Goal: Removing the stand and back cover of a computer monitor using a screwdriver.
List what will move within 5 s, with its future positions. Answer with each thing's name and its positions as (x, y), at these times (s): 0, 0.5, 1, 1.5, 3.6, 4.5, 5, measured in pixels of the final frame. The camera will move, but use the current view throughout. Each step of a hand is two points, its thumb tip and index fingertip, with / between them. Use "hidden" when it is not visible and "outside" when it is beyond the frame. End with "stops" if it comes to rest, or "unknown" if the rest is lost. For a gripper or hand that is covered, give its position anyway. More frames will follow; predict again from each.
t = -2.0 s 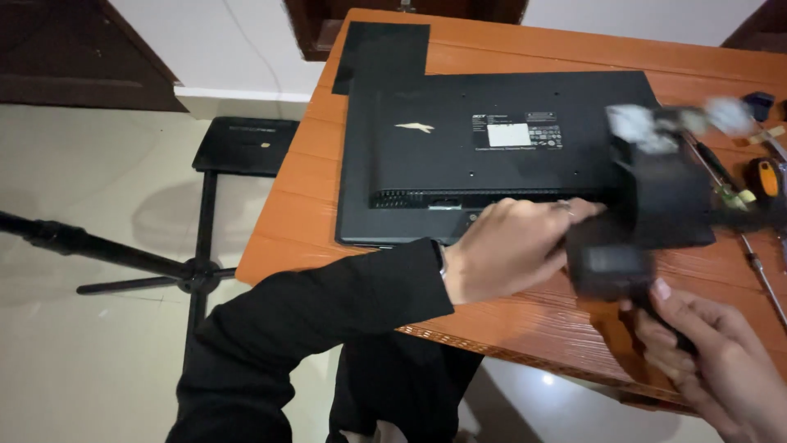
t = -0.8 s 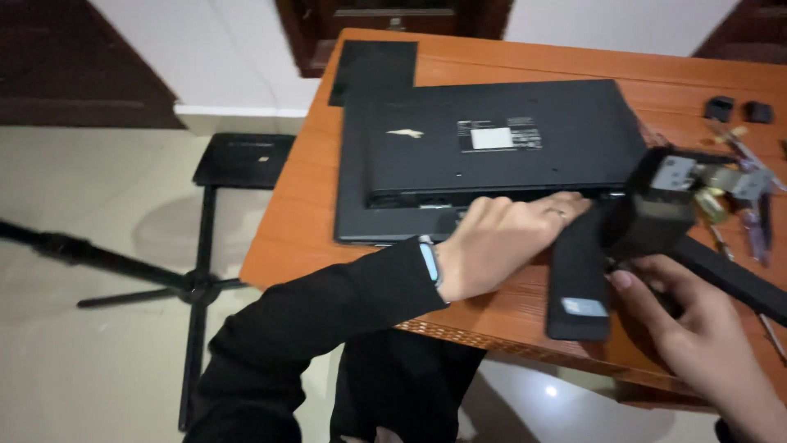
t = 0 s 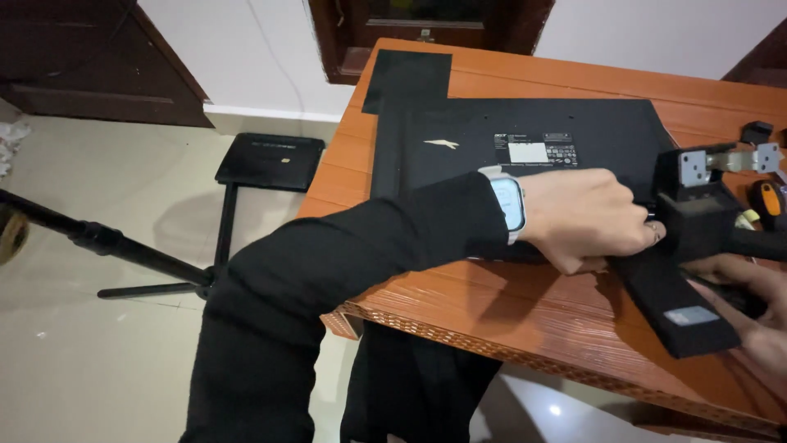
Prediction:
black V-shaped monitor stand with metal hinge: (691, 231) (675, 220) (675, 215) (679, 209) (657, 208) (653, 207) (651, 205)
black-handled screwdriver: (726, 293) (700, 277) (696, 275) (693, 272) hidden (684, 305) (666, 299)
left hand: (600, 254)/(629, 234) (586, 244)/(602, 222) (589, 242)/(595, 223) (588, 240)/(595, 225) (618, 234)/(577, 240) (602, 236)/(555, 244) (601, 236)/(578, 236)
right hand: (681, 282)/(672, 278) (668, 275)/(666, 269) (667, 275)/(677, 260) (670, 278)/(676, 254) unknown

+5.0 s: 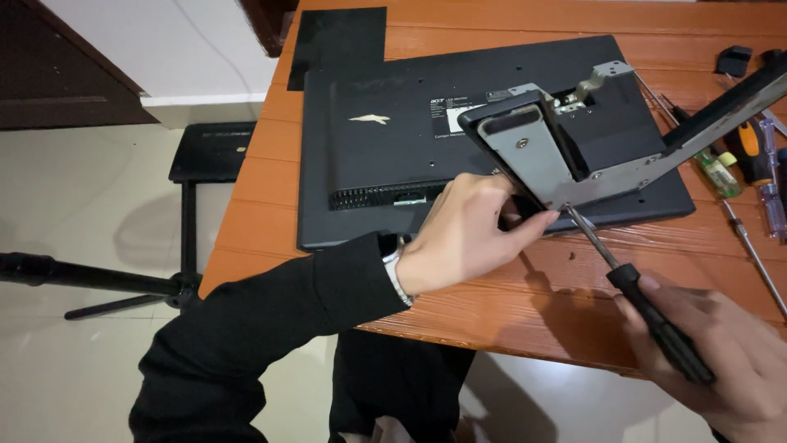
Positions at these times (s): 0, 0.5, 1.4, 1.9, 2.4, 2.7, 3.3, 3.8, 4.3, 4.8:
left hand: (551, 215)/(528, 216) (550, 214)/(511, 224) (547, 217)/(537, 213) (545, 216)/(506, 228) (548, 217)/(511, 225) (548, 218)/(514, 224) (545, 216)/(523, 220) (546, 215)/(520, 213) (547, 216)/(512, 222) (547, 215)/(507, 226)
right hand: (627, 314)/(645, 277) (631, 341)/(621, 276) (627, 309)/(657, 276) (647, 286)/(656, 284) (622, 305)/(643, 270) (615, 294)/(644, 275) (641, 280)/(648, 272) (626, 305)/(668, 281) (629, 299)/(648, 272) (633, 288)/(647, 271)

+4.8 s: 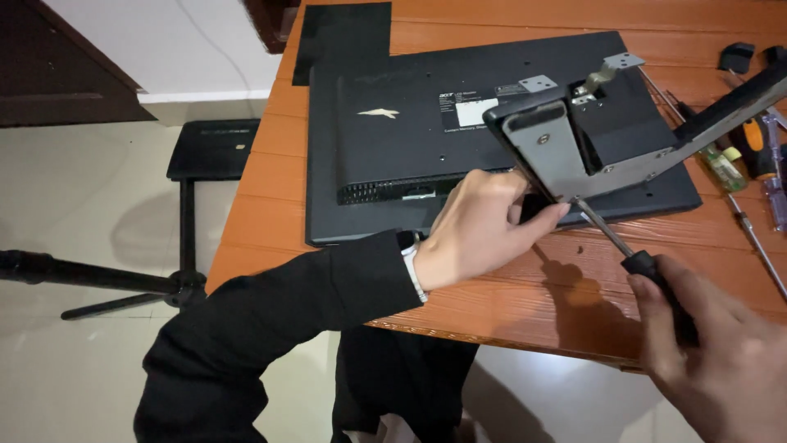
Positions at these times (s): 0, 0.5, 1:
right hand: (644, 280)/(658, 263) (651, 265)/(613, 284) (654, 280)/(668, 241)

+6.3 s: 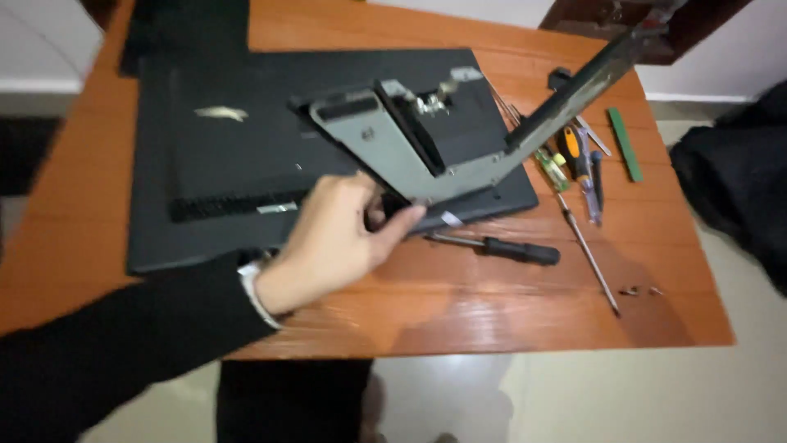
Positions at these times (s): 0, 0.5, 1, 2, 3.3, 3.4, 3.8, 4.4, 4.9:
black-handled screwdriver: (494, 247) (494, 247) (494, 247) (457, 312) (475, 270) stops

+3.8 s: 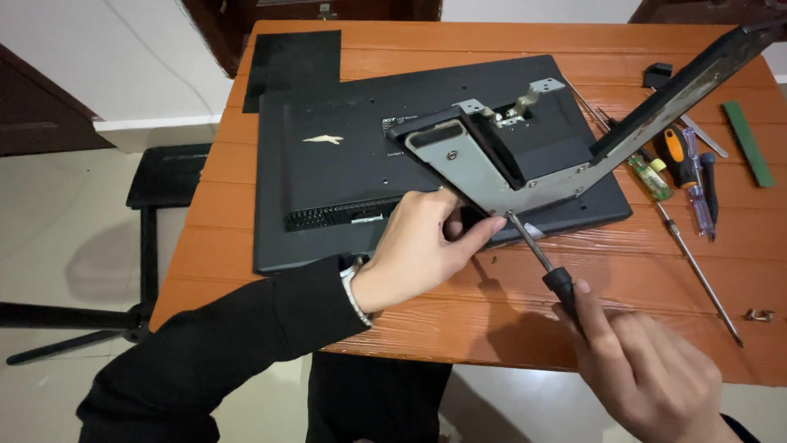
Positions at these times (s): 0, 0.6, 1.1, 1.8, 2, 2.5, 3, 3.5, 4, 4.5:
black V-shaped monitor stand with metal hinge: (544, 180) (545, 180) (545, 182) (551, 178) (551, 173) (572, 187) (572, 183) (568, 183) (552, 174) (559, 175)
black-handled screwdriver: (559, 282) (559, 282) (562, 281) (599, 288) (602, 286) (611, 310) (597, 315) (602, 297) (594, 288) (592, 290)
left hand: (499, 223)/(460, 233) (496, 223)/(468, 235) (495, 222)/(471, 237) (507, 251)/(482, 270) (511, 253)/(513, 243) (491, 258)/(517, 246) (497, 259)/(519, 246) (503, 258)/(515, 256) (508, 245)/(491, 265) (498, 251)/(515, 240)
right hand: (561, 307)/(582, 283) (568, 311)/(589, 298) (583, 308)/(582, 312) (576, 306)/(638, 311) (579, 299)/(644, 325) (610, 310)/(643, 333) (607, 301)/(623, 334) (601, 272)/(623, 327) (585, 308)/(604, 294) (584, 308)/(614, 286)

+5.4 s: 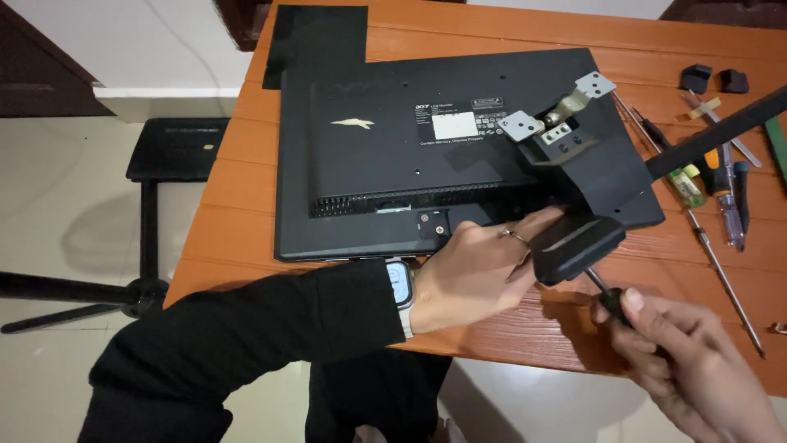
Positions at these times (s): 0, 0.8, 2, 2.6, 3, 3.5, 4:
black V-shaped monitor stand with metal hinge: (609, 182) (594, 175) (607, 178) (604, 171) (598, 170) (603, 172) (603, 176)
left hand: (534, 254)/(562, 228) (542, 242)/(515, 259) (537, 252)/(543, 261) (534, 247)/(535, 248) (542, 240)/(514, 259) (541, 240)/(517, 258) (539, 243)/(558, 209)
right hand: (627, 295)/(596, 323) (602, 311)/(635, 278) (628, 293)/(593, 311) (618, 278)/(587, 310) (611, 293)/(626, 275) (614, 297)/(620, 278) (622, 268)/(600, 314)

